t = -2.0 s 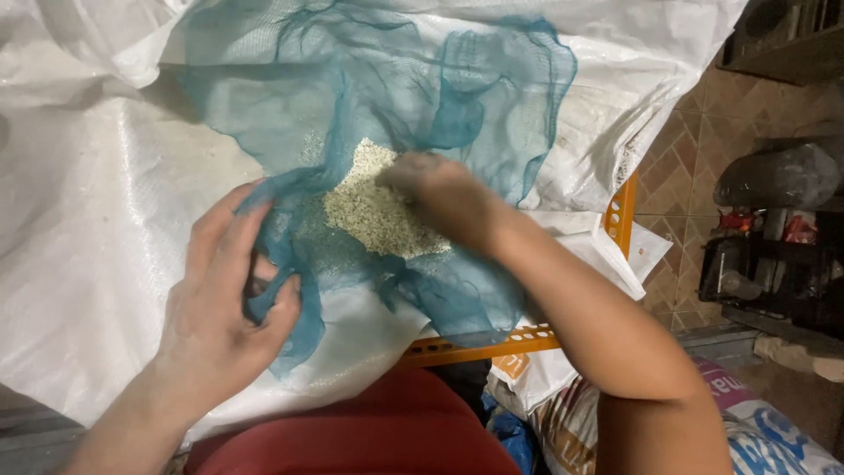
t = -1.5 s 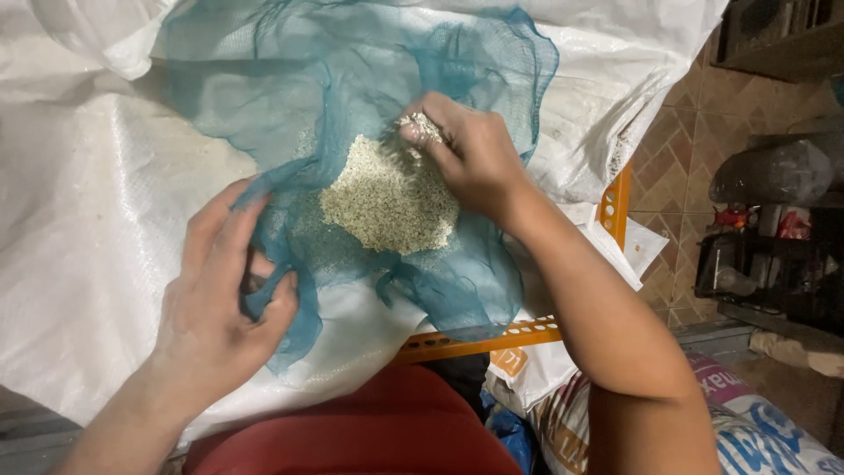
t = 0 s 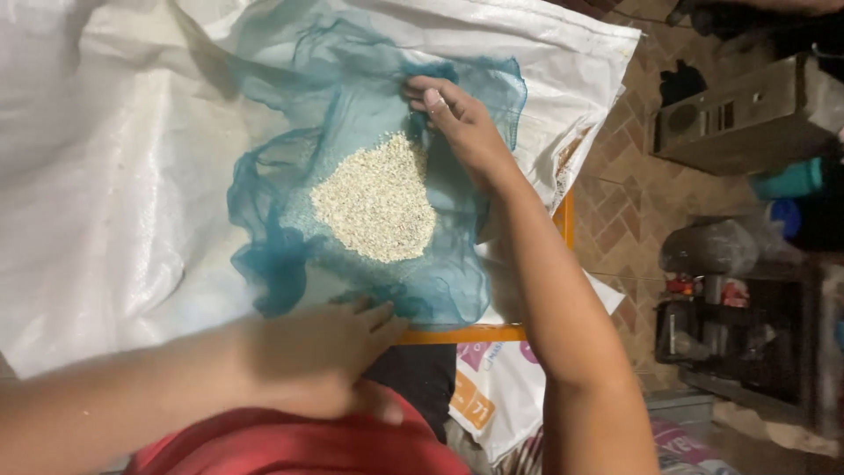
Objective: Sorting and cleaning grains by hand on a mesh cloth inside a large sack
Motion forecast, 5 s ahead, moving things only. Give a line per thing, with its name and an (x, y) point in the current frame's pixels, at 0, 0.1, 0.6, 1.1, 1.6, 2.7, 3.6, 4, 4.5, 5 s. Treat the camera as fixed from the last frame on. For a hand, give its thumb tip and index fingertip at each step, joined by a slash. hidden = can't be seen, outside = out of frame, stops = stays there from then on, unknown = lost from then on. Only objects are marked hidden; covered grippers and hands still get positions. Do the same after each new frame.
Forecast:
left hand: (391, 410)/(399, 319) (388, 422)/(401, 321) (396, 391)/(406, 313) (343, 236)/(372, 162) (355, 181)/(375, 160) (356, 215)/(364, 175) (350, 169)/(362, 164) (351, 216)/(358, 172) (348, 156)/(352, 160) (345, 224)/(369, 156)
right hand: (427, 97)/(409, 83) (428, 95)/(409, 80) (406, 133)/(392, 120) (394, 237)/(393, 180) (398, 199)/(395, 164) (383, 233)/(381, 182) (402, 184)/(392, 168) (369, 226)/(376, 175) (401, 174)/(416, 179) (397, 250)/(388, 182)

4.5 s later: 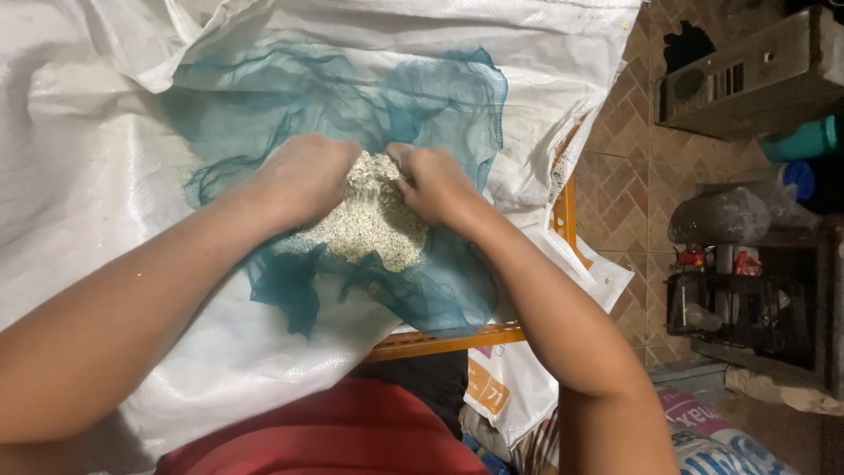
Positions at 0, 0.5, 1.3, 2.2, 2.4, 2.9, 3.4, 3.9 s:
pile of pale grains: (368, 216) (363, 217) (364, 213) (370, 210) (370, 210) (390, 209) (332, 167) (332, 167)
left hand: (335, 169)/(340, 172) (341, 237)/(357, 165) (333, 184)/(324, 180) (319, 141)/(340, 127) (348, 173)/(356, 179) (358, 224)/(360, 216) (376, 234)/(378, 230) (387, 254)/(391, 248)
right hand: (391, 182)/(408, 185) (396, 256)/(380, 188) (392, 188)/(394, 174) (421, 174)/(408, 139) (419, 127)/(414, 118) (426, 114)/(424, 82) (377, 188)/(383, 177) (408, 184)/(402, 169)

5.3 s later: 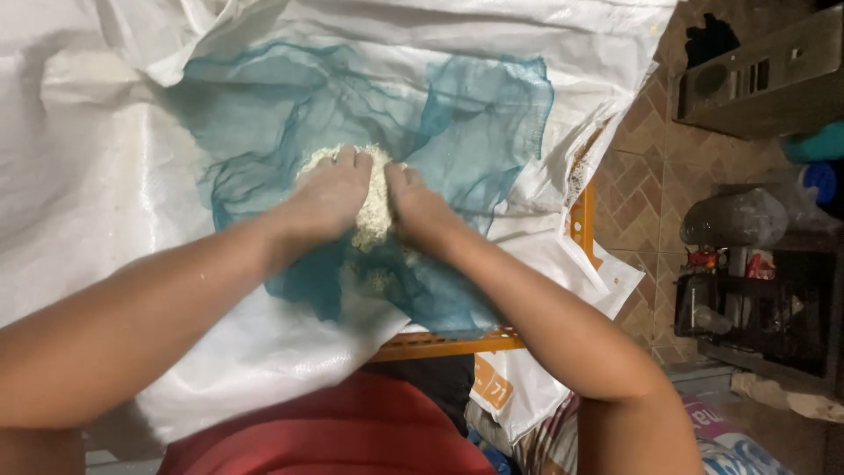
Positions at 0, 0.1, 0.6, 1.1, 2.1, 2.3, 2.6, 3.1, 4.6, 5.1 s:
pile of pale grains: (373, 201) (377, 203) (377, 217) (375, 210) (370, 208) (375, 210) stops
left hand: (349, 216)/(357, 168) (356, 216)/(361, 170) (366, 193)/(356, 185) (359, 218)/(369, 173) (354, 223)/(359, 170) (348, 175)/(356, 162) (341, 161)/(341, 169) (355, 222)/(362, 173) (344, 177)/(340, 187) (354, 170)/(358, 178)
right hand: (397, 212)/(390, 176) (390, 220)/(393, 188) (383, 193)/(382, 188) (384, 221)/(383, 183) (378, 222)/(377, 180) (394, 192)/(383, 164) (388, 175)/(414, 192) (378, 224)/(380, 185) (399, 190)/(405, 195) (402, 189)/(388, 169)

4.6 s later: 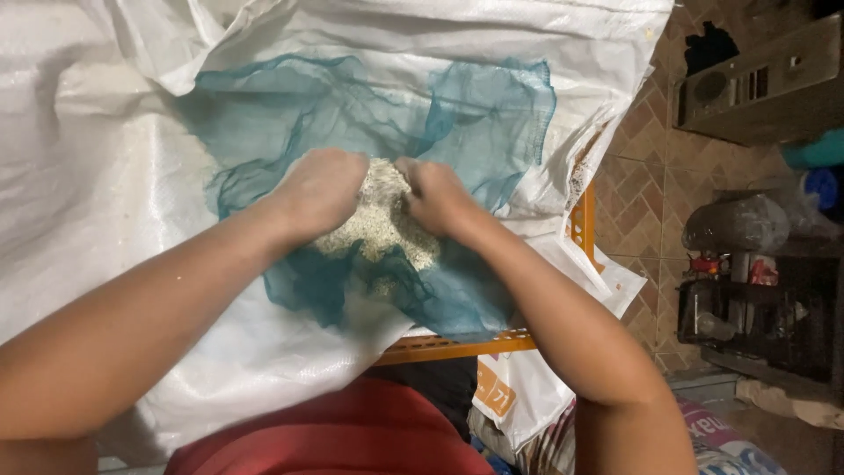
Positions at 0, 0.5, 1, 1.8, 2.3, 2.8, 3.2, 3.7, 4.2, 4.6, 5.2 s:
pile of pale grains: (378, 214) (374, 217) (370, 212) (375, 212) (353, 218) (359, 211) (367, 209) (373, 207) (386, 211) (379, 211) (372, 210)
left hand: (344, 179)/(340, 188) (354, 172)/(358, 180) (343, 245)/(363, 179) (351, 181)/(341, 180) (341, 169)/(344, 182) (340, 241)/(350, 174) (334, 182)/(351, 164) (331, 188)/(348, 154) (349, 194)/(369, 193) (374, 181)/(341, 184) (346, 230)/(361, 172)
right hand: (399, 192)/(405, 196) (402, 190)/(387, 170) (398, 215)/(382, 181) (407, 201)/(397, 172) (369, 197)/(374, 190) (365, 259)/(363, 174) (400, 185)/(388, 165) (418, 166)/(398, 109) (418, 140)/(407, 92) (426, 129)/(411, 93) (394, 233)/(396, 181)

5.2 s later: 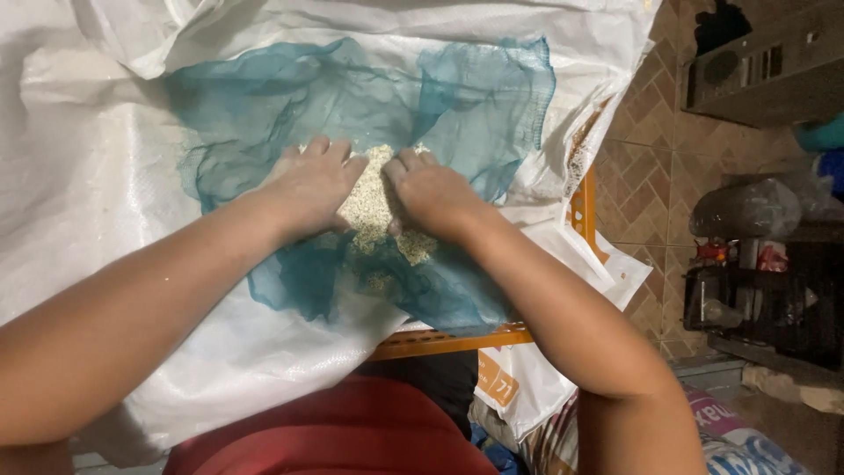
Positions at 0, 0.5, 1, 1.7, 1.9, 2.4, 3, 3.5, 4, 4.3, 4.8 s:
pile of pale grains: (369, 203) (367, 201) (376, 198) (361, 203) (349, 201) (365, 187) (395, 202) (364, 181) (362, 179) (379, 207) (367, 198)
left hand: (342, 224)/(357, 164) (337, 229)/(349, 177) (357, 209)/(361, 161) (344, 182)/(355, 137) (338, 226)/(364, 122) (288, 274)/(362, 249) (358, 208)/(362, 218) (420, 228)/(419, 234) (416, 221)/(412, 220) (345, 187)/(344, 193) (341, 241)/(345, 175)
right hand: (392, 227)/(394, 173) (405, 217)/(400, 188) (377, 218)/(368, 170) (392, 186)/(371, 157) (364, 231)/(332, 162) (400, 161)/(381, 131) (423, 151)/(401, 130) (425, 129)/(411, 119) (420, 137)/(413, 129) (397, 163)/(401, 163) (398, 191)/(395, 186)

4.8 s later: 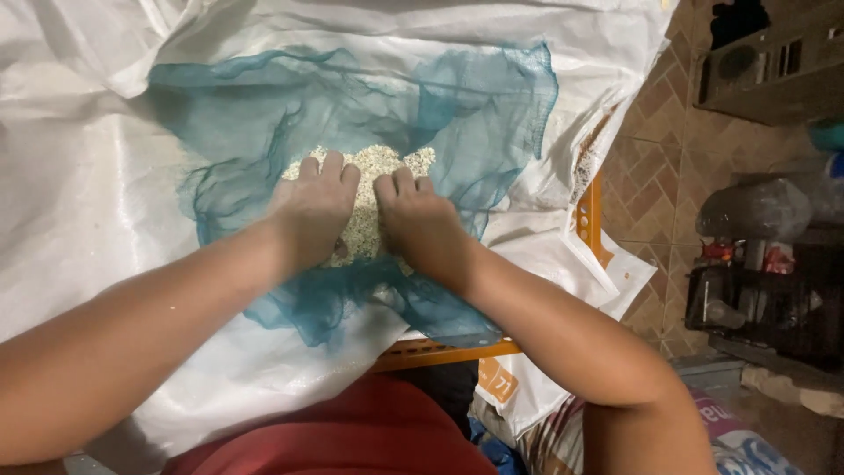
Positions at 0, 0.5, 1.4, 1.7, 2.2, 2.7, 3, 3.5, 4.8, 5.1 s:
pile of pale grains: (364, 206) (373, 200) (362, 209) (364, 209) (363, 203) (363, 205) (358, 208) (362, 201) (346, 219) (343, 214)
left hand: (339, 248)/(342, 182) (350, 203)/(364, 161) (346, 210)/(340, 172) (353, 227)/(350, 174) (334, 167)/(332, 158) (332, 172)/(346, 138) (341, 162)/(345, 143) (326, 152)/(344, 119) (310, 165)/(345, 112) (299, 156)/(342, 115)
right hand: (396, 198)/(392, 193) (383, 216)/(383, 173) (374, 205)/(375, 158) (376, 230)/(370, 168) (391, 156)/(404, 150) (397, 183)/(394, 153) (382, 174)/(372, 165) (341, 278)/(305, 278) (352, 233)/(325, 180) (360, 213)/(342, 208)

